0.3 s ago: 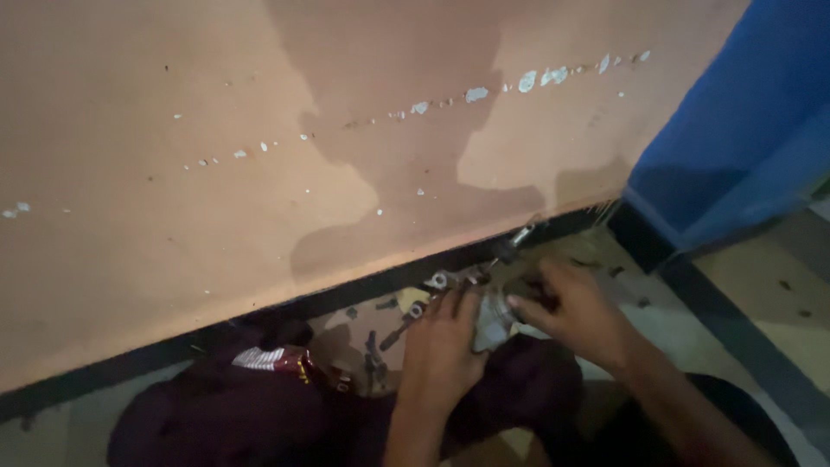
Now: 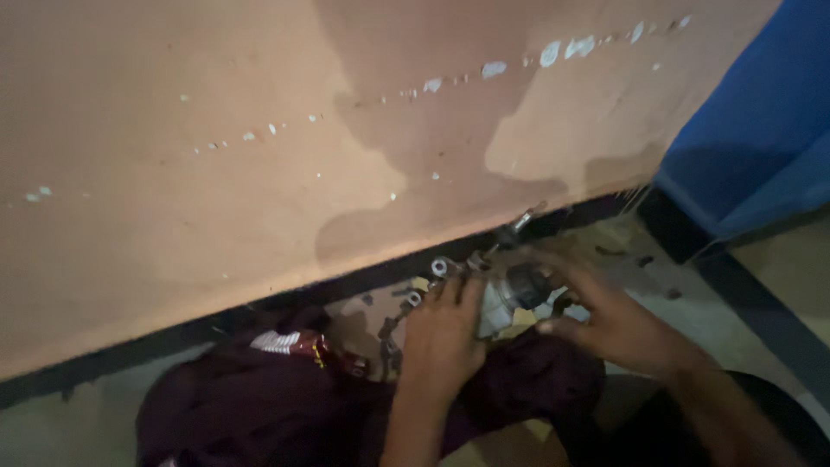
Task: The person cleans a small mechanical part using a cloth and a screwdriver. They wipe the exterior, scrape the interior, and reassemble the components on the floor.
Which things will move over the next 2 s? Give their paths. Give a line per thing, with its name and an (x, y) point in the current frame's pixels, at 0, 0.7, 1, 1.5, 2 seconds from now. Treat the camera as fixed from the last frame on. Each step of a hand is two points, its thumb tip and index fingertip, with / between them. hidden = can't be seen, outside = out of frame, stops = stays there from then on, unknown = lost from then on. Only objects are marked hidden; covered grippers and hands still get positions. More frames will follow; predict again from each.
silver metal mechanical part with black end: (501, 301) (501, 306) (503, 313) (512, 319) (517, 321)
left hand: (483, 336)/(479, 272) (472, 346)/(485, 284) (484, 347)/(489, 288) (485, 352)/(496, 291) (487, 352)/(506, 293)
right hand: (538, 292)/(537, 267) (554, 319)/(538, 265) (532, 288)/(534, 276) (526, 288)/(536, 289) (534, 286)/(531, 288)

